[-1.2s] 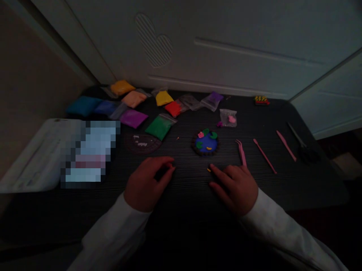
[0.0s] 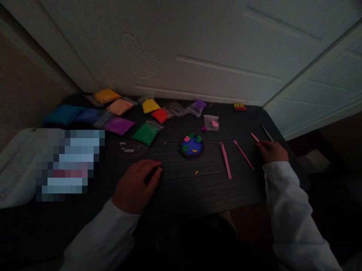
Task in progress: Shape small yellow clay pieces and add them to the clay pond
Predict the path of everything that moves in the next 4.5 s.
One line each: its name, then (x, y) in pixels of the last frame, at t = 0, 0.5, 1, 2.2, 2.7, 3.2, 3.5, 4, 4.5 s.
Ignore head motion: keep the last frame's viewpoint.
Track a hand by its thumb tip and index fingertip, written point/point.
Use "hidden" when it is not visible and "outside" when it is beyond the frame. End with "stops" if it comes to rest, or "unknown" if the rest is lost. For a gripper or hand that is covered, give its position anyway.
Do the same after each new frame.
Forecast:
pink plastic clay knife: (257, 141) (259, 142) (203, 176) (204, 181) (218, 170) (244, 172) stops
left hand: (162, 173)/(162, 166) (162, 172)/(161, 164) (162, 173)/(161, 164) (163, 172)/(162, 164) (165, 174)/(166, 167) (172, 175)/(174, 170) (170, 174)/(172, 170) stops
right hand: (263, 142)/(260, 142) (256, 150)/(256, 146) (209, 185)/(202, 175) (207, 187)/(201, 177) (223, 179)/(218, 168) (213, 173)/(210, 165) (202, 175)/(200, 171) (212, 172)/(210, 166) (211, 174)/(213, 175)

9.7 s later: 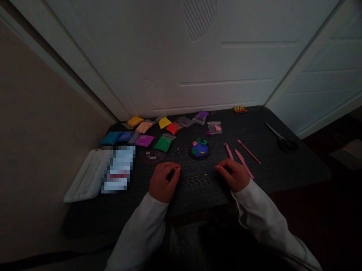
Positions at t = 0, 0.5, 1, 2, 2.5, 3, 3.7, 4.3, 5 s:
yellow clay lump: hidden hidden hidden (176, 169) (176, 169) (176, 169) (177, 169) (182, 171) (187, 173)
left hand: (179, 170)/(180, 167) (179, 170)/(180, 167) (179, 170)/(180, 167) (173, 167)/(174, 164) (172, 168)/(172, 164) (173, 168)/(173, 164) (177, 171)/(177, 168) (192, 176)/(188, 172) (187, 171)/(187, 168)
right hand: (216, 167)/(218, 168) (218, 166)/(216, 164) (218, 167)/(217, 166) (214, 168)/(213, 164) (212, 170)/(212, 164) (212, 170)/(213, 164) (209, 175)/(206, 170) (196, 179)/(193, 175) (201, 183)/(199, 183)

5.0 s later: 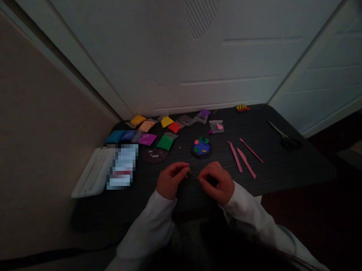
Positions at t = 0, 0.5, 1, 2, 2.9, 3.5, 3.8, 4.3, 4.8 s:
small yellow clay piece: (207, 173) (207, 173) (207, 173) hidden hidden hidden hidden (198, 175) hidden
left hand: (188, 169)/(188, 166) (198, 179)/(196, 173) (190, 169)/(190, 166) (194, 174)/(190, 164) (193, 175)/(189, 162) (195, 176)/(191, 163) (193, 173)/(189, 163) (194, 174)/(191, 165) (194, 174)/(191, 165)
right hand: (202, 181)/(200, 181) (202, 178)/(199, 177) (218, 166)/(217, 163) (205, 175)/(204, 172) (201, 176)/(199, 173) (197, 178)/(196, 175) (199, 179)/(198, 177) (199, 178)/(197, 170) (200, 178)/(199, 176)

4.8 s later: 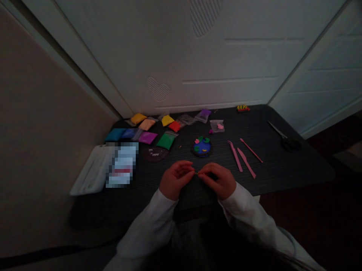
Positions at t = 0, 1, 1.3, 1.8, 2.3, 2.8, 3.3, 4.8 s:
yellow clay lump: (196, 173) (192, 170) (186, 167) hidden hidden hidden (182, 170) hidden
left hand: (195, 173)/(191, 164) (193, 171)/(189, 164) (186, 168)/(181, 160) (179, 168)/(176, 160) (180, 169)/(179, 160) (184, 170)/(184, 162) (185, 172)/(185, 164) (182, 169)/(182, 162)
right hand: (201, 177)/(199, 175) (233, 157)/(224, 159) (229, 159)/(221, 157) (229, 160)/(218, 162) (211, 169)/(207, 163) (205, 181)/(204, 175) (214, 194)/(208, 178) (208, 186)/(206, 175)

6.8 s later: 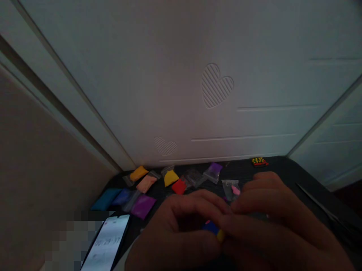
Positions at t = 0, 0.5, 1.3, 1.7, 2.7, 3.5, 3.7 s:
small yellow clay piece: (221, 235) (217, 216) (219, 211) (223, 211) (226, 212) (227, 215) (227, 216)
left hand: (226, 245)/(233, 230) (217, 218)/(221, 212) (214, 215)/(219, 206) (219, 219)/(225, 211) (223, 220)/(225, 212) (219, 220)/(223, 216) (219, 224)/(227, 213)
right hand: (219, 238)/(218, 222) (229, 214)/(223, 217) (229, 215)/(225, 213) (230, 212)/(227, 215) (229, 216)/(229, 213) (231, 222)/(231, 216) (230, 223)/(231, 217)

